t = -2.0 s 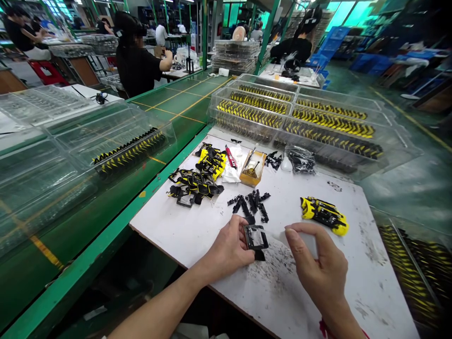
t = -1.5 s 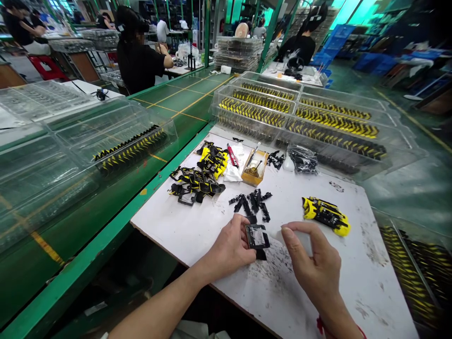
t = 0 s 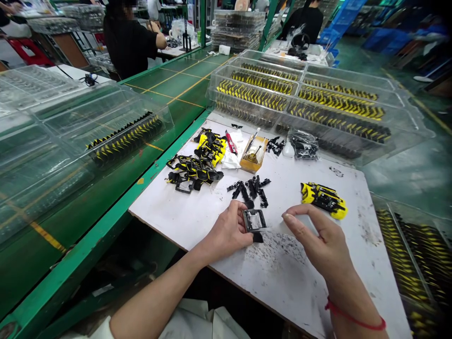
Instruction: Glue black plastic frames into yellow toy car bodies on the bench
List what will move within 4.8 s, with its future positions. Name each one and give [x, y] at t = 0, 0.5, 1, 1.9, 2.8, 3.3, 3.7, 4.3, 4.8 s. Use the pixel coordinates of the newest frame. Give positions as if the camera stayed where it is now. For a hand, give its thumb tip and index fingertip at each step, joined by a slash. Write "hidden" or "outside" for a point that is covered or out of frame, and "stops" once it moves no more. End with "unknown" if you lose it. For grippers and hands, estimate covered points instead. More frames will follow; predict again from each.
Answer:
white glue squeeze bottle: [306, 224] [308, 225] [318, 218] [281, 144] [302, 203] [312, 210] [305, 212] stops
thin metal pick tool: [255, 153] [255, 153] [255, 153] [262, 149] [266, 201] [271, 214] stops
left hand: [259, 238]/[248, 212] [258, 239]/[249, 212] [257, 238]/[249, 212] [250, 236]/[247, 212] [252, 235]/[248, 211] stops
right hand: [287, 215]/[288, 219] [288, 216]/[290, 220] [313, 205]/[308, 209] [268, 144]/[268, 144] [276, 195]/[279, 193] [284, 203]/[286, 201] [279, 207]/[280, 205] stops

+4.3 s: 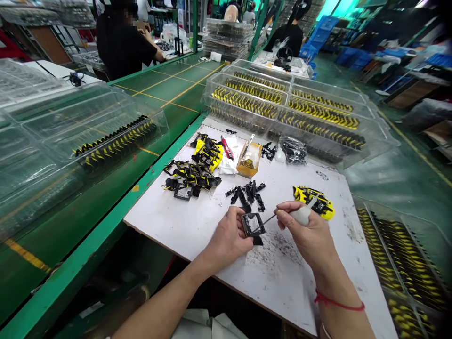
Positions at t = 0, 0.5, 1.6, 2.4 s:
white glue squeeze bottle: [302, 216] [299, 216] [317, 200] [264, 152]
thin metal pick tool: [268, 220] [267, 220] [274, 196] [252, 155]
right hand: [276, 210]/[277, 208] [276, 212]/[278, 209] [290, 189]/[292, 187] [257, 149]/[256, 146]

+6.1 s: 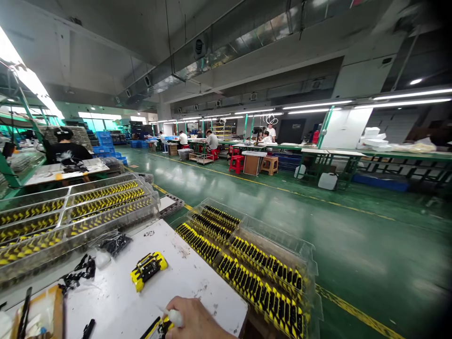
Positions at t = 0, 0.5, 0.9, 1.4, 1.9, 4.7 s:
white glue squeeze bottle: [174, 317] [174, 316] [171, 317] [173, 315] [173, 262] [160, 320]
yellow and black toy car body: [160, 329] [159, 331] outside outside [156, 277] [153, 274]
right hand: outside/[164, 317] outside/[164, 320] outside/[163, 322] [167, 329]/[160, 321] [167, 272]/[164, 263] outside/[150, 335]

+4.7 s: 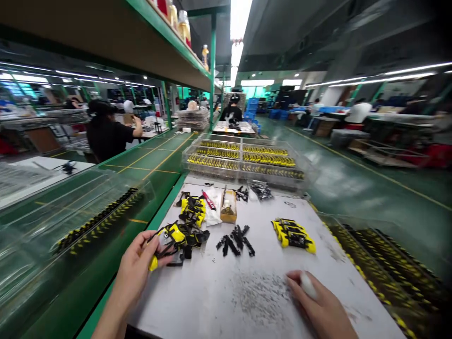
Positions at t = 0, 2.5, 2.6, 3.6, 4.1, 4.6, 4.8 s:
white glue squeeze bottle: [308, 285] [278, 315] [279, 315] [287, 316] [282, 313] [279, 300] [276, 297]
yellow and black toy car body: [162, 247] [260, 295] [261, 295] [262, 285] stops
right hand: [290, 280]/[290, 282] [279, 300]/[279, 309] [280, 300]/[279, 309] [292, 309]/[274, 303] [293, 311]/[272, 301] [280, 300]/[272, 296] [279, 298]/[272, 296]

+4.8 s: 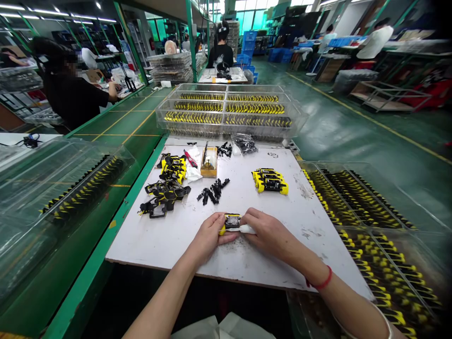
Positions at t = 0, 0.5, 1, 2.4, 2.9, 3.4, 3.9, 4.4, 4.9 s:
white glue squeeze bottle: [246, 229] [244, 227] [243, 226] [261, 218] [261, 222] [263, 220] [260, 218] [250, 211] [234, 201]
left hand: [228, 215]/[233, 217] [228, 214]/[235, 218] [230, 215]/[236, 219] [236, 224]/[235, 219] [233, 225]/[229, 212] [228, 225]/[217, 205] [229, 233]/[240, 220] [227, 234]/[234, 224] [229, 233]/[218, 206]
right hand: [248, 230]/[243, 228] [244, 228]/[243, 228] [243, 228]/[243, 225] [250, 219]/[247, 216] [248, 226]/[248, 220] [245, 225]/[246, 219] [244, 218]/[242, 222] [237, 211]/[248, 222] [228, 204]/[236, 210]

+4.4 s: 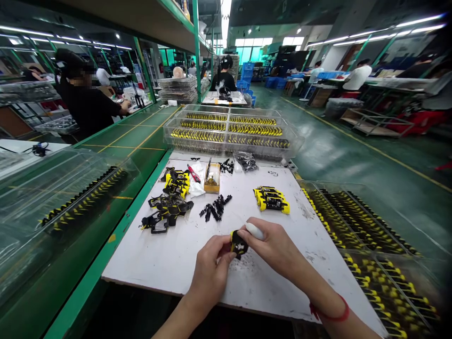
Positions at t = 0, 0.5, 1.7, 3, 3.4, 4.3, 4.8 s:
white glue squeeze bottle: [254, 231] [237, 219] [261, 219] [251, 221] [251, 221] [260, 219] [257, 219]
yellow and black toy car body: [238, 244] [234, 242] [228, 230] stops
left hand: [231, 254]/[238, 244] [232, 253]/[222, 223] [233, 241]/[220, 223] stops
right hand: [242, 230]/[252, 242] [231, 222]/[239, 228] [247, 213]/[249, 214] [238, 216]/[240, 217] [238, 216]/[240, 217] [246, 216]/[249, 219] [243, 218]/[246, 220]

